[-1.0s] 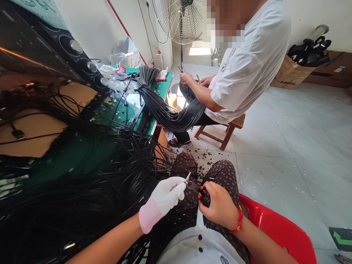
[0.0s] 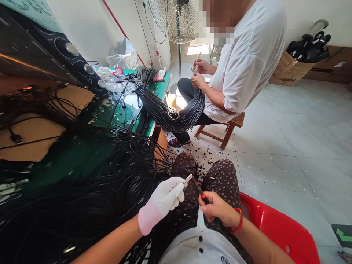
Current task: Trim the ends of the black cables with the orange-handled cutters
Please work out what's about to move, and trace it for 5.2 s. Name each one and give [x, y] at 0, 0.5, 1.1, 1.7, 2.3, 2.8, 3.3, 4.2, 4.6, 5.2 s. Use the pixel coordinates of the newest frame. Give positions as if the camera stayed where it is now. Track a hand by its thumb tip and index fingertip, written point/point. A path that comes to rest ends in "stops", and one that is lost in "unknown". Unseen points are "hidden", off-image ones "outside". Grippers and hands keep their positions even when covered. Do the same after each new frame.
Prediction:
orange-handled cutters: [203, 196] [204, 191] [200, 193] [199, 195] [201, 203] [207, 191] [201, 191] [203, 188] [205, 189] [204, 181]
black cable with metal plug: [187, 180] [186, 178] [185, 178] [185, 179] [187, 179] [186, 178] [185, 178] [185, 182] [186, 184] [192, 187]
left hand: [186, 185]/[187, 189] [186, 185]/[188, 185] [186, 187]/[191, 188] [185, 188]/[189, 186] [185, 186]/[188, 189] [185, 183]/[188, 186] [185, 185]/[188, 191] [186, 189]/[190, 194] [187, 189]/[189, 197] [189, 191]/[191, 200]
right hand: [201, 209]/[206, 207] [204, 200]/[207, 197] [201, 199]/[204, 200] [199, 202]/[204, 203] [204, 215]/[207, 214] [205, 199]/[208, 197] [202, 197]/[206, 196] [205, 192]/[210, 189] [209, 194]/[212, 191] [201, 188]/[199, 182]

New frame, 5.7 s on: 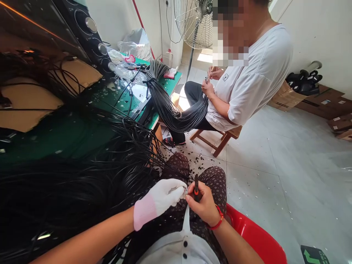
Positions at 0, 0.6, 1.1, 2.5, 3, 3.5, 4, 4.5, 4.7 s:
orange-handled cutters: [196, 191] [202, 195] [201, 198] [202, 200] stops
left hand: [185, 190]/[184, 200] [183, 189]/[187, 191] [182, 190]/[188, 188] [183, 191]/[188, 190] [183, 191]/[188, 191] [183, 191]/[187, 188] [183, 192]/[188, 193] stops
right hand: [187, 196]/[190, 195] [203, 204]/[201, 196] [204, 208]/[203, 204] [205, 208]/[208, 209] [205, 212]/[210, 212] [204, 211]/[209, 212] [203, 207]/[208, 210] [203, 209]/[207, 210] [204, 211]/[207, 211]

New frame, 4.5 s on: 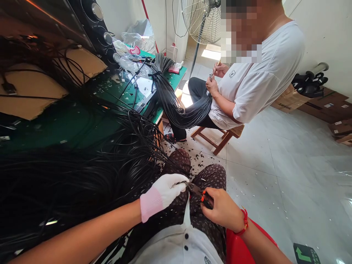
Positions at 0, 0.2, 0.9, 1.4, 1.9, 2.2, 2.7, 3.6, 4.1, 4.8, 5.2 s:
orange-handled cutters: [203, 196] [203, 197] [205, 196] [204, 197] [202, 199] [203, 200] [203, 203] [206, 192] [196, 181] stops
black cable with metal plug: [186, 183] [186, 183] [185, 181] [186, 181] [186, 182] [186, 183] [186, 183] [185, 177] [189, 187] [191, 190] [186, 187]
left hand: [186, 187]/[190, 189] [186, 187]/[190, 189] [187, 185]/[191, 186] [188, 185]/[192, 188] [187, 186]/[192, 188] [187, 187]/[191, 189] [187, 188]/[191, 190] [189, 180]/[190, 183] [185, 188]/[193, 185] [188, 195]/[193, 192] [185, 192]/[192, 175]
right hand: [205, 204]/[208, 205] [205, 205]/[209, 206] [204, 209]/[203, 209] [202, 208]/[206, 206] [201, 212]/[205, 209] [202, 213]/[204, 211] [199, 216]/[202, 215] [198, 202]/[198, 198] [193, 183]/[188, 187] [195, 187]/[190, 191] [188, 186]/[187, 189]

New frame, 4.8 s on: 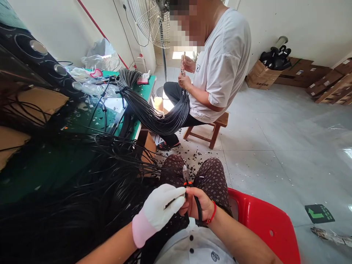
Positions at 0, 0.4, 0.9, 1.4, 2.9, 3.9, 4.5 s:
orange-handled cutters: [189, 185] [188, 185] [192, 185] [190, 190] [194, 190] [193, 183] [193, 181]
black cable with metal plug: [184, 194] [178, 193] [178, 183] [176, 180] [175, 189] [181, 190] [180, 185]
left hand: [181, 200]/[186, 195] [179, 198]/[182, 179] [178, 188]/[173, 203] [176, 185]/[174, 199] [174, 186]/[172, 199] [180, 195]/[180, 202] [178, 189]/[178, 200]
right hand: [187, 190]/[184, 195] [179, 192]/[181, 194] [182, 188]/[184, 188] [187, 193]/[190, 189] [195, 189]/[196, 186] [184, 184]/[185, 186] [187, 188]/[187, 183]

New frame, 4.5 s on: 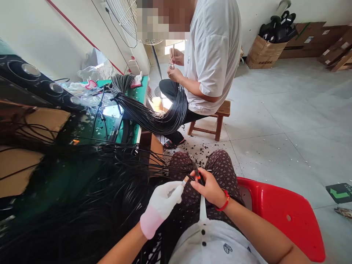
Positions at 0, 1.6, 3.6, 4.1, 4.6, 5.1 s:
black cable with metal plug: [185, 181] [191, 182] hidden hidden hidden [214, 186]
left hand: [184, 186]/[185, 196] [186, 191]/[188, 185] unknown

